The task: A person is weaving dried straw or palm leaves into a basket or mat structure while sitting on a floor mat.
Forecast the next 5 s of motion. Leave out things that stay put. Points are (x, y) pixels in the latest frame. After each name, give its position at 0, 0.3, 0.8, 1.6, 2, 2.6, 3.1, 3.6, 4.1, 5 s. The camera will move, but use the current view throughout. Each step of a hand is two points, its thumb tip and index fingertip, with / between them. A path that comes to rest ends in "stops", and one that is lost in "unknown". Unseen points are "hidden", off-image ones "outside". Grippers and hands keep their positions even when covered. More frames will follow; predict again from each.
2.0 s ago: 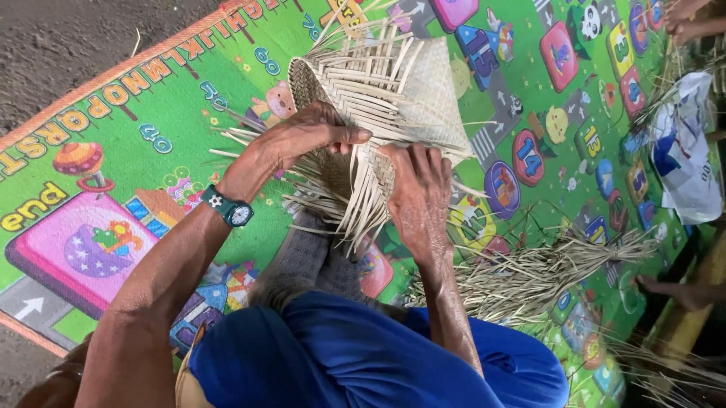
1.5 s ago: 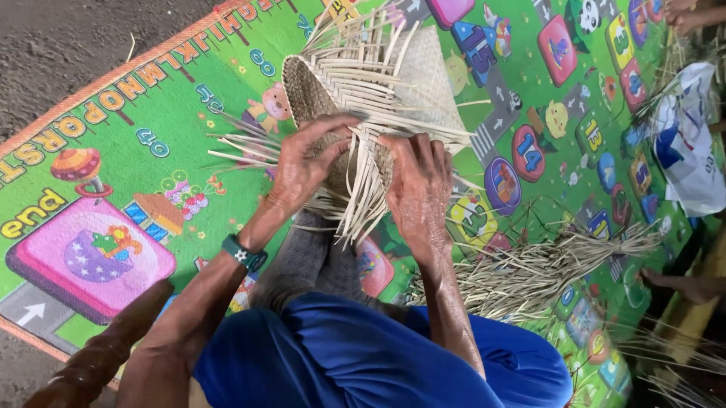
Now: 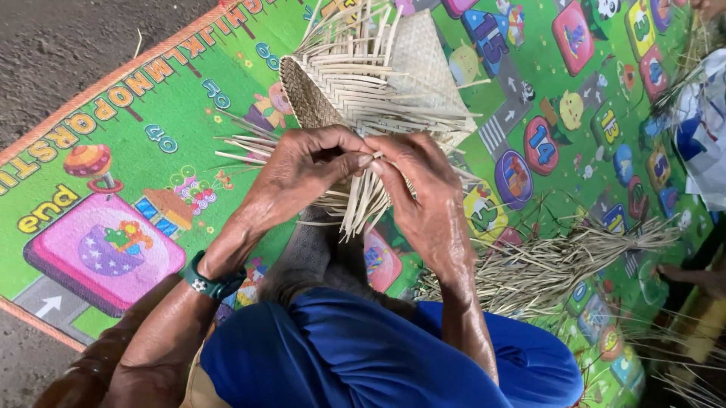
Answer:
woven straw basket: (369, 108) (368, 108) (369, 109) (363, 98) (356, 100) (362, 99) (366, 100) (364, 100) stops
left hand: (358, 160)/(365, 157) (356, 160)/(365, 159) (366, 153)/(370, 154) (402, 140)/(407, 149) (374, 143)/(377, 138) (379, 139)/(385, 141) (383, 139)/(385, 142) (377, 134)/(378, 147) (375, 142)/(377, 142) (375, 138)/(377, 131)
right hand: (374, 161)/(366, 138) (414, 145)/(401, 141) (396, 147)/(392, 148) (432, 130)/(426, 130) (584, 168)/(571, 160) (392, 143)/(391, 125) (397, 142)/(394, 135) (394, 144)/(390, 142) (389, 148)/(381, 143) (392, 128)/(389, 130)

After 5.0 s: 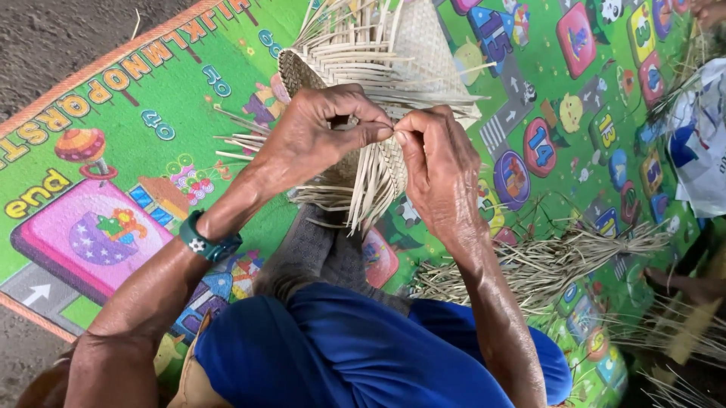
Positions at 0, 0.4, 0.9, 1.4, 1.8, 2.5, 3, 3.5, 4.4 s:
left hand: (387, 136)/(389, 128) (378, 127)/(380, 122) (340, 120)/(340, 125) (339, 125)/(337, 127) (337, 134)/(336, 135) (337, 131)/(335, 139) (339, 137)/(336, 142) (348, 131)/(338, 138) (332, 127)/(326, 135)
right hand: (404, 126)/(401, 129) (406, 126)/(403, 122) (403, 133)/(397, 125) (385, 132)/(384, 128) (371, 135)/(394, 137) (371, 138)/(396, 139) (371, 137)/(398, 138) (370, 136)/(407, 134) (372, 138)/(415, 135)

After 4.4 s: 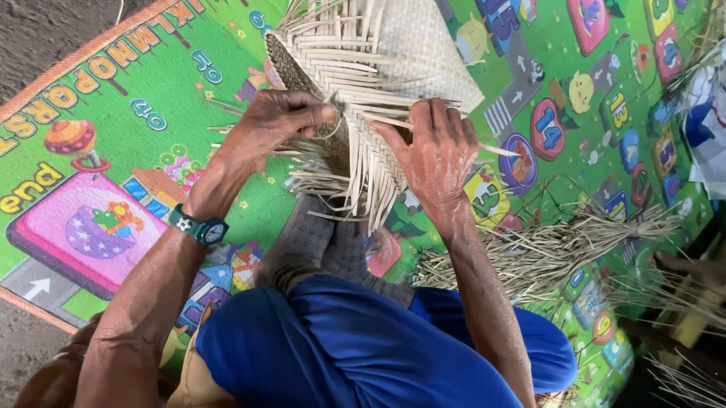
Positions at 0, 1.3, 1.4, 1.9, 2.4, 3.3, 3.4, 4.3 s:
left hand: (329, 111)/(324, 120) (345, 104)/(339, 117) (347, 103)/(341, 114) (347, 112)/(341, 122) (330, 114)/(324, 101) (328, 117)/(321, 131) (328, 117)/(320, 129) (331, 117)/(324, 122)
right hand: (370, 122)/(416, 117) (394, 112)/(411, 121) (394, 111)/(413, 120) (387, 116)/(404, 123) (374, 119)/(387, 119) (368, 122)/(392, 125) (368, 121)/(395, 126) (364, 121)/(400, 123)

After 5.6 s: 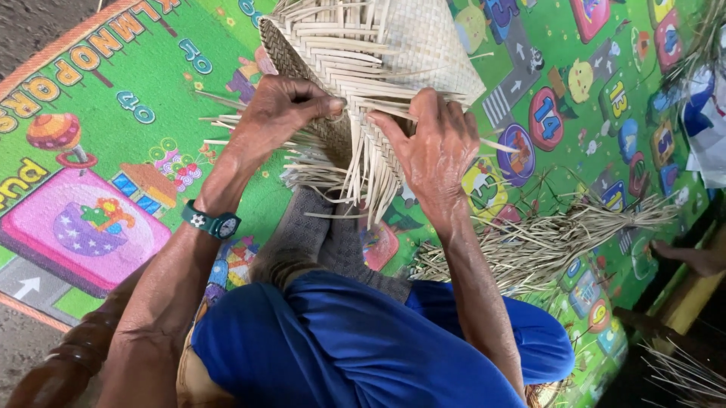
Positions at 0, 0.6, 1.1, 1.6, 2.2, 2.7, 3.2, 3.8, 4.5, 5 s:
woven straw basket: (363, 77) (366, 75) (366, 72) (368, 71) (372, 67) (383, 72) stops
thin pointed bamboo stick: hidden hidden hidden hidden hidden hidden hidden (403, 124) (426, 118) (485, 135)
left hand: (339, 110)/(335, 108) (341, 113)/(334, 114) (347, 100)/(341, 99) (342, 104)/(340, 103) (345, 100)/(346, 102) (366, 99)/(357, 93) (376, 111)/(371, 100) (382, 107)/(377, 111) (367, 81)/(367, 106) (370, 81)/(369, 107)
right hand: (367, 111)/(415, 118) (368, 113)/(410, 119) (370, 113)/(408, 115) (371, 113)/(412, 112) (374, 114)/(415, 112) (383, 120)/(419, 121) (399, 122)/(400, 112) (396, 117)/(396, 113) (430, 124)/(430, 112) (473, 128)/(478, 117)

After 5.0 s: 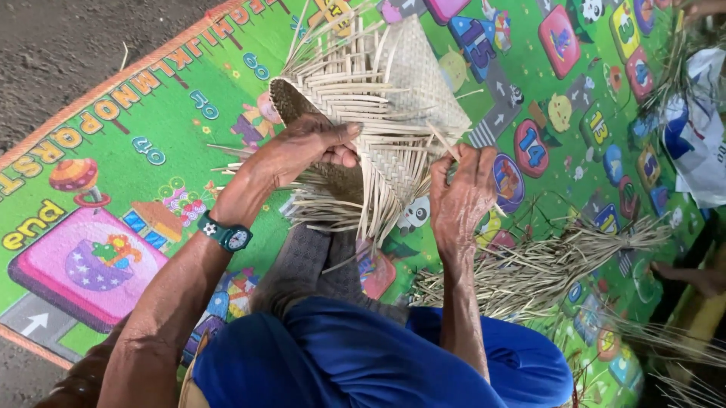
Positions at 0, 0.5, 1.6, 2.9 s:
woven straw basket: (366, 119) (372, 115) (378, 129) (353, 103)
thin pointed bamboo stick: (463, 164) (458, 164) (605, 194) (331, 193)
left hand: (356, 125)/(358, 147) (366, 119)/(354, 137) (369, 136)/(337, 129) (366, 147)/(345, 144)
right hand: (451, 159)/(454, 149) (446, 159)/(450, 147) (617, 224)/(618, 170) (334, 205)/(328, 191)

